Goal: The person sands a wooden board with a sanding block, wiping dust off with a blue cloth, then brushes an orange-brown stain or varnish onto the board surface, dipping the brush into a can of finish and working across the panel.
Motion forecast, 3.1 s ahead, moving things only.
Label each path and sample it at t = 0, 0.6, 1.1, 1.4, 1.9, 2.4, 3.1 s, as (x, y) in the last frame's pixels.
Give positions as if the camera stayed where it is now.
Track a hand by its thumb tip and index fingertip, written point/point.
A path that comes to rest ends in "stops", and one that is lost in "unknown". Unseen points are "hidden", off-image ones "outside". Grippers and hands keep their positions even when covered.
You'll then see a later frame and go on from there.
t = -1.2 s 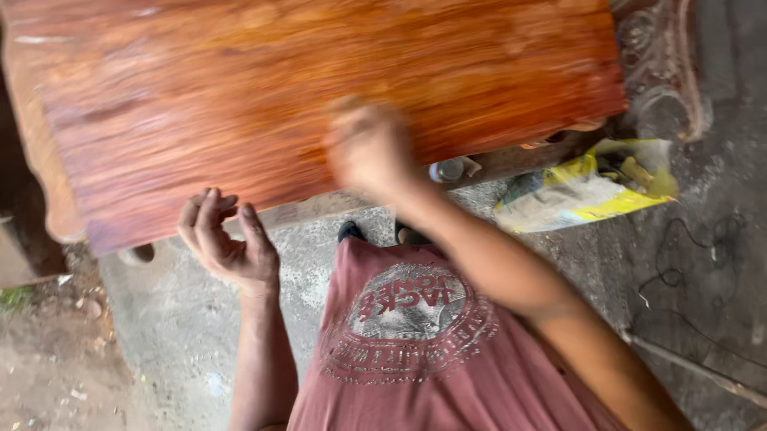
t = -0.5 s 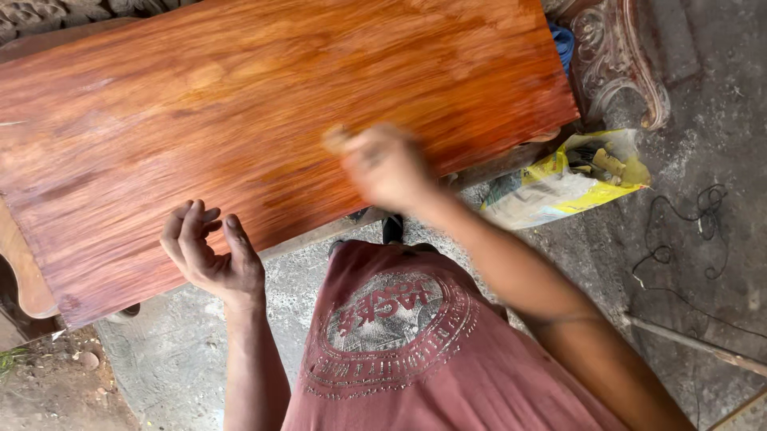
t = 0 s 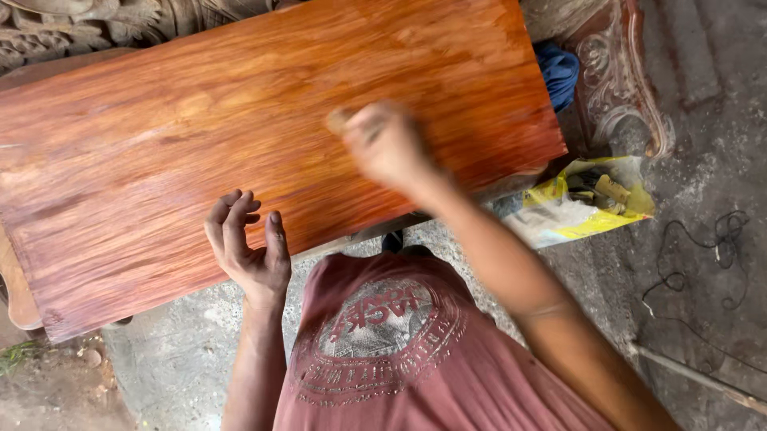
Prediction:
small wooden-handled paintbrush: (351, 123) (312, 86) (158, 110) (175, 56) (4, 177) (167, 202) (471, 176)
left hand: (270, 213)/(248, 197) (259, 224)/(255, 220) (75, 304)/(56, 299) (49, 325)/(43, 323) (50, 308)/(58, 317) (7, 288)/(14, 287) (224, 244)/(222, 239)
right hand: (374, 112)/(378, 121) (326, 70)/(331, 79) (165, 103)/(181, 118) (168, 55)/(176, 74) (27, 174)/(28, 171) (190, 204)/(198, 216) (466, 177)/(473, 180)

